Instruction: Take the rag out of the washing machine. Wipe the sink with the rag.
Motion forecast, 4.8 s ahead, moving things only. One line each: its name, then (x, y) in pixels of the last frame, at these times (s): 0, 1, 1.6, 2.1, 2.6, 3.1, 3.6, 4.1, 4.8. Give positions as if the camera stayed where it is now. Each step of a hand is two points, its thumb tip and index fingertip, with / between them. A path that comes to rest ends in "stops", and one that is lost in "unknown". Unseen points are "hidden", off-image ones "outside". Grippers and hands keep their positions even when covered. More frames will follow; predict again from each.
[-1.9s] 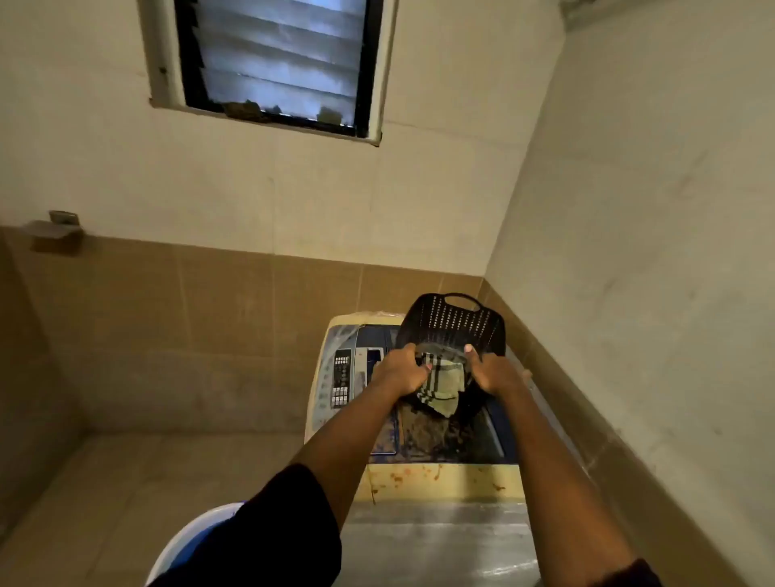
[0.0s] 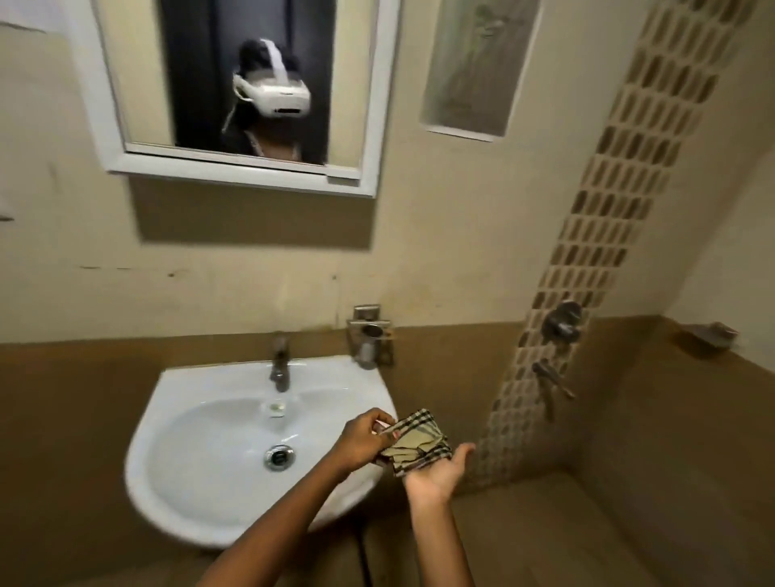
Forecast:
green and black checkered rag: (415, 443) (389, 395) (323, 377) (271, 394) (198, 389) (153, 482) (264, 509) (327, 481) (292, 408)
left hand: (396, 435)/(395, 425) (179, 409)/(168, 397) (176, 411)/(174, 397) (173, 409)/(171, 393) (159, 393)/(151, 383) (135, 401)/(127, 395) (157, 426)/(161, 400) (146, 437)/(157, 406) (151, 433)/(161, 405)
right hand: (436, 427)/(430, 417) (370, 384)/(382, 385) (299, 378)/(310, 371) (251, 403)/(264, 383) (170, 389)/(181, 375) (131, 497)/(133, 469) (213, 540)/(219, 517) (290, 514)/(278, 495) (313, 425)/(292, 423)

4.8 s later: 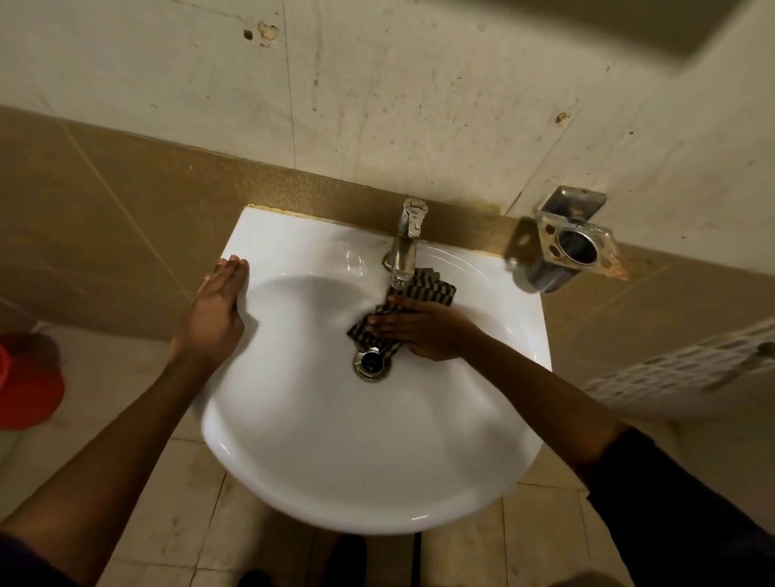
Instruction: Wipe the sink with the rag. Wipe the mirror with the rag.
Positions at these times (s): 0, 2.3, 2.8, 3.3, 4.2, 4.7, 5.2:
green and black checkered rag: (403, 310) (277, 400) (313, 392) (407, 478) (501, 439) (479, 349) hidden
left hand: (223, 300)/(238, 263) (242, 283)/(242, 259) (242, 283)/(243, 260) (242, 285)/(246, 270) (420, 293)/(452, 305) (433, 175)/(497, 176) unknown
right hand: (425, 344)/(398, 329) (254, 411)/(258, 379) (285, 389)/(295, 358) (423, 466)/(419, 445) (579, 389)/(548, 414) (704, 299)/(567, 266) unknown

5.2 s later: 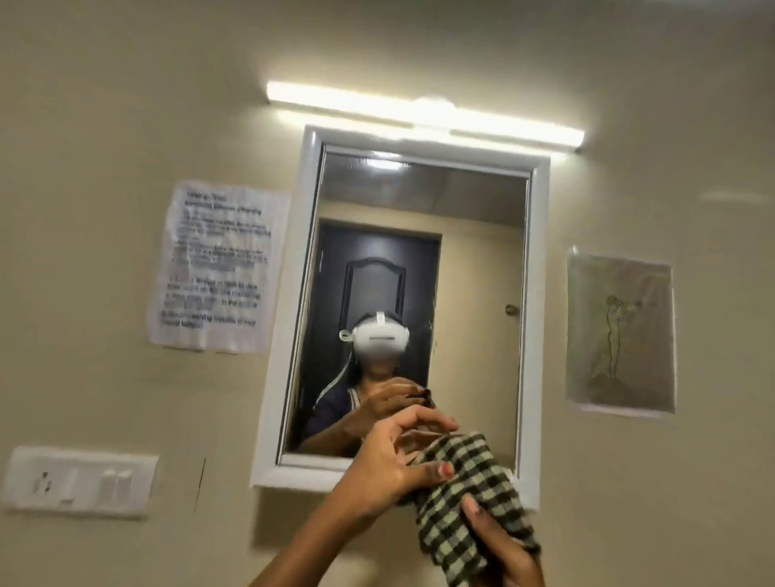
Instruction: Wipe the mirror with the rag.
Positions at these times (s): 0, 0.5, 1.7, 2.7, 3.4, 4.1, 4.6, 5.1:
green and black checkered rag: (470, 503) (551, 150) (309, 168) (523, 223) (445, 175) (291, 354) (357, 302) (339, 292)
left hand: (457, 468)/(450, 426) (316, 220)/(307, 194) (291, 223)/(272, 189) (318, 228)/(303, 195) (308, 223)/(290, 188) (281, 236)/(277, 224) (306, 252)/(302, 222) (314, 257)/(305, 226)
right hand: (451, 505)/(454, 467) (540, 176)/(583, 132) (276, 220)/(272, 184) (509, 236)/(520, 207) (409, 183)/(423, 150) (287, 401)/(263, 363) (359, 341)/(335, 311) (326, 339)/(310, 303)

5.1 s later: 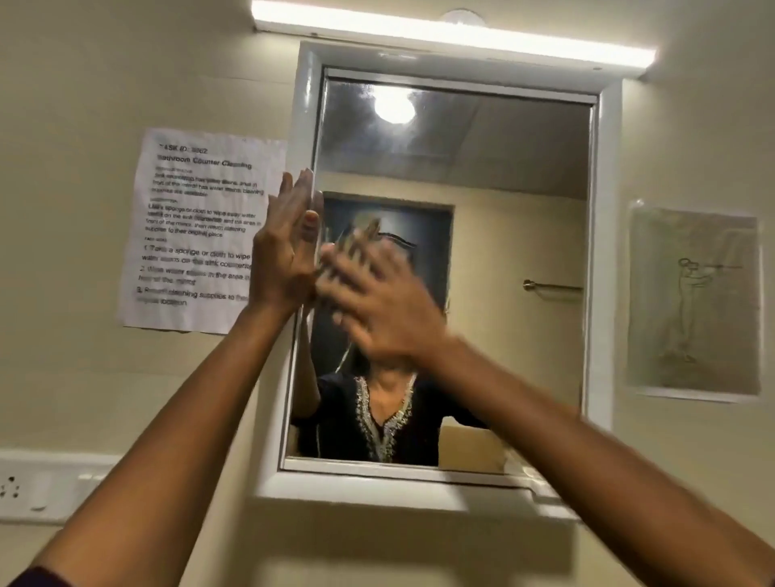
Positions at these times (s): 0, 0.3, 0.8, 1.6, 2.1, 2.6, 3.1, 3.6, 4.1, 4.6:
green and black checkered rag: (351, 257) (389, 414) (509, 153) (526, 144) (541, 409) (377, 417) (444, 449) (550, 453) (580, 488) (380, 472)
left hand: (317, 210)/(304, 170) (325, 210)/(312, 173) (327, 211)/(319, 179) (343, 225)/(331, 189) (340, 228)/(334, 191) (344, 230)/(332, 188) (338, 219)/(336, 197) (336, 222)/(331, 196) (332, 218)/(327, 187) (338, 220)/(329, 186)
right hand: (336, 317)/(313, 272) (409, 460)/(363, 437) (482, 180)/(481, 136) (538, 153)/(535, 133) (529, 449)/(504, 402) (362, 481)/(338, 417) (462, 487)/(414, 455) (570, 499)/(525, 468) (590, 531)/(575, 466) (368, 545)/(350, 456)

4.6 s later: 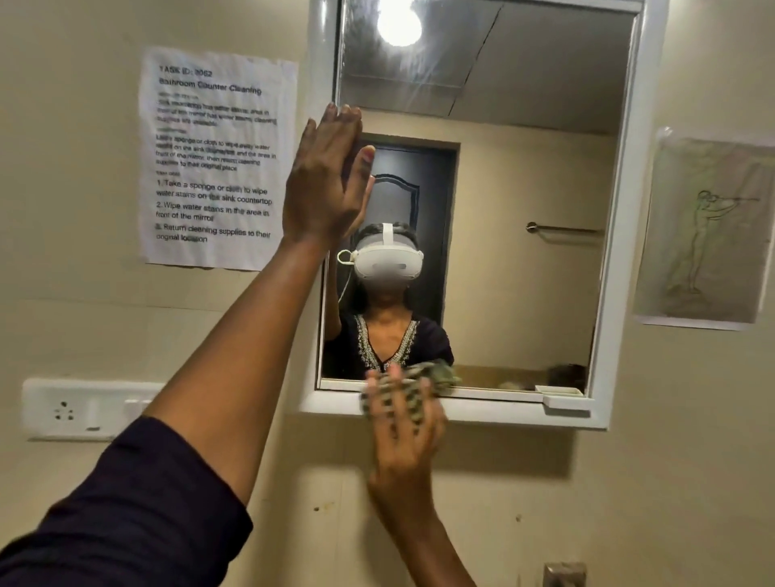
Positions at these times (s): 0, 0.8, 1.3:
green and black checkered rag: (407, 390) (481, 468) outside
left hand: (364, 147)/(353, 110) (376, 152)/(371, 136) outside
right hand: (398, 449)/(379, 376) (498, 496)/(451, 452) outside

